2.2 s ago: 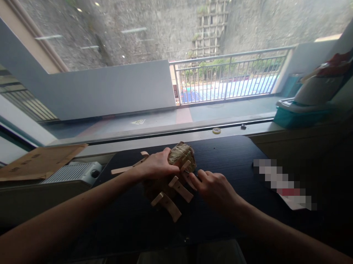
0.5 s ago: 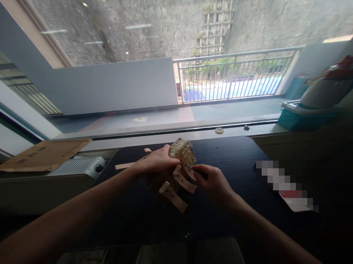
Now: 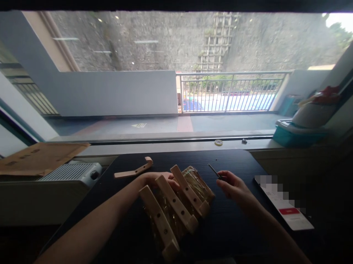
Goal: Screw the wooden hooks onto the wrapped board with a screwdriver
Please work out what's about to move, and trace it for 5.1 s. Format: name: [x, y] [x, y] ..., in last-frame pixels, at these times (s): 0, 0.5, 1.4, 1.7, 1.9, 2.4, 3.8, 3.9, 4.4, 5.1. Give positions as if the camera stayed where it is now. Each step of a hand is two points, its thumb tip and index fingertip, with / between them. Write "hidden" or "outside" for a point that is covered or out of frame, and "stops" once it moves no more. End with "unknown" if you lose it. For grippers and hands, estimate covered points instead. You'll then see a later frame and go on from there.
tape-wrapped board with wooden hooks: [178, 203] [176, 204] [176, 206] [176, 206] [176, 206] [176, 206] [178, 211] stops
black-handled screwdriver: [218, 176] [211, 206] [203, 187] [203, 187] [202, 185] [203, 186] [217, 185] stops
small dark screw: hidden [146, 175] [146, 175] [146, 175] [146, 175] [146, 175] [140, 181] [150, 189] hidden hidden
left hand: [180, 187]/[182, 184] [136, 223]/[132, 207] [158, 218]/[149, 201] [159, 218]/[148, 203] [159, 218]/[149, 203] [155, 219]/[149, 204] [140, 181]/[141, 182] [146, 192]/[149, 193] [162, 207]/[169, 211] [163, 205]/[172, 207]
right hand: [217, 179]/[216, 175] [208, 207]/[205, 206] [195, 193]/[195, 193] [195, 193]/[196, 193] [195, 192]/[195, 193] [195, 194]/[197, 191] [214, 189]/[213, 185] stops

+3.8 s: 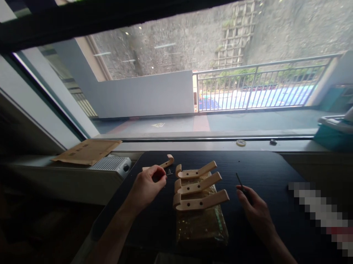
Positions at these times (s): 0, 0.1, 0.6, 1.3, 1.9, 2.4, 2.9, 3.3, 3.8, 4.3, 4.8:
black-handled screwdriver: [242, 188] [242, 188] [242, 189] [242, 188] [212, 202] [194, 201] [189, 202] [185, 200] [182, 198] [183, 197] [185, 194]
small dark screw: [166, 175] [177, 184] hidden hidden hidden hidden hidden [187, 206] stops
left hand: [166, 176]/[166, 176] [173, 187]/[175, 187] [188, 202]/[194, 207] [188, 201]/[196, 204] [184, 203]/[196, 191] [183, 206]/[195, 188] [182, 206]/[194, 189] [179, 208]/[175, 195] [182, 211]/[180, 199] [182, 212]/[181, 201] [179, 210]/[178, 198]
right hand: [239, 191]/[237, 187] [239, 192]/[237, 187] [239, 193]/[236, 189] [239, 192]/[238, 187] [217, 207]/[212, 207] [203, 206]/[190, 208] [194, 204]/[188, 212] [196, 201]/[194, 208] [188, 198]/[193, 201] [180, 199]/[191, 196] [189, 191]/[191, 196]

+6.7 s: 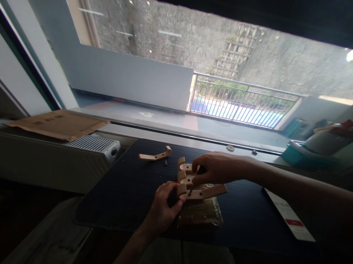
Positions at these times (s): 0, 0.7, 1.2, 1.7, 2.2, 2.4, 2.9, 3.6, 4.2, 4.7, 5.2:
left hand: [182, 198]/[181, 188] [182, 198]/[182, 188] [177, 199]/[174, 189] [183, 215]/[192, 208] [197, 218]/[197, 193] [199, 217]/[196, 193] [198, 217]/[195, 192] [196, 214]/[194, 191] stops
right hand: [194, 183]/[196, 178] [200, 180]/[197, 183] [207, 177]/[208, 183] [206, 181]/[204, 187] [208, 178]/[209, 184] [207, 177]/[207, 184] [205, 178]/[204, 185] [201, 175]/[201, 179] [198, 175]/[201, 177] [198, 178]/[204, 180] [201, 178]/[202, 180]

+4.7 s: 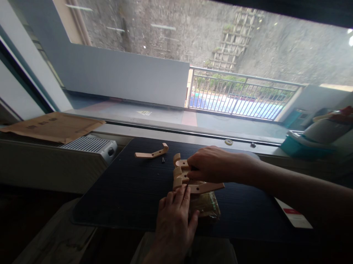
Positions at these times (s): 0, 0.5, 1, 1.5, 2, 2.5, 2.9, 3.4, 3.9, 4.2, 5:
left hand: [192, 209]/[191, 188] [192, 209]/[190, 188] [192, 217]/[193, 197] [176, 195]/[175, 187] [174, 198]/[174, 188] [185, 224]/[190, 215] [175, 215]/[182, 207] [189, 209]/[188, 187] [192, 206]/[187, 185] [190, 206]/[187, 185] [189, 206]/[187, 185]
right hand: [191, 174]/[198, 175] [194, 173]/[196, 176] [197, 176]/[199, 179] [199, 175]/[200, 178] [198, 174]/[200, 179] [197, 175]/[201, 180] [194, 174]/[197, 180] [193, 173]/[196, 178] [190, 172]/[197, 175] [195, 173]/[196, 178] [190, 173]/[194, 173]

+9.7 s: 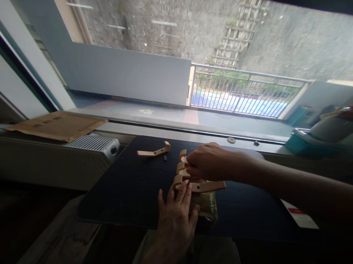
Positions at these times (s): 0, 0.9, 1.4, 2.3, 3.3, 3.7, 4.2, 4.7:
right hand: [189, 173]/[199, 174] [189, 172]/[196, 174] [200, 172]/[201, 175] [199, 172]/[200, 175] [194, 178]/[192, 176] [192, 177]/[197, 177] [194, 174]/[198, 179] [193, 174]/[190, 177]

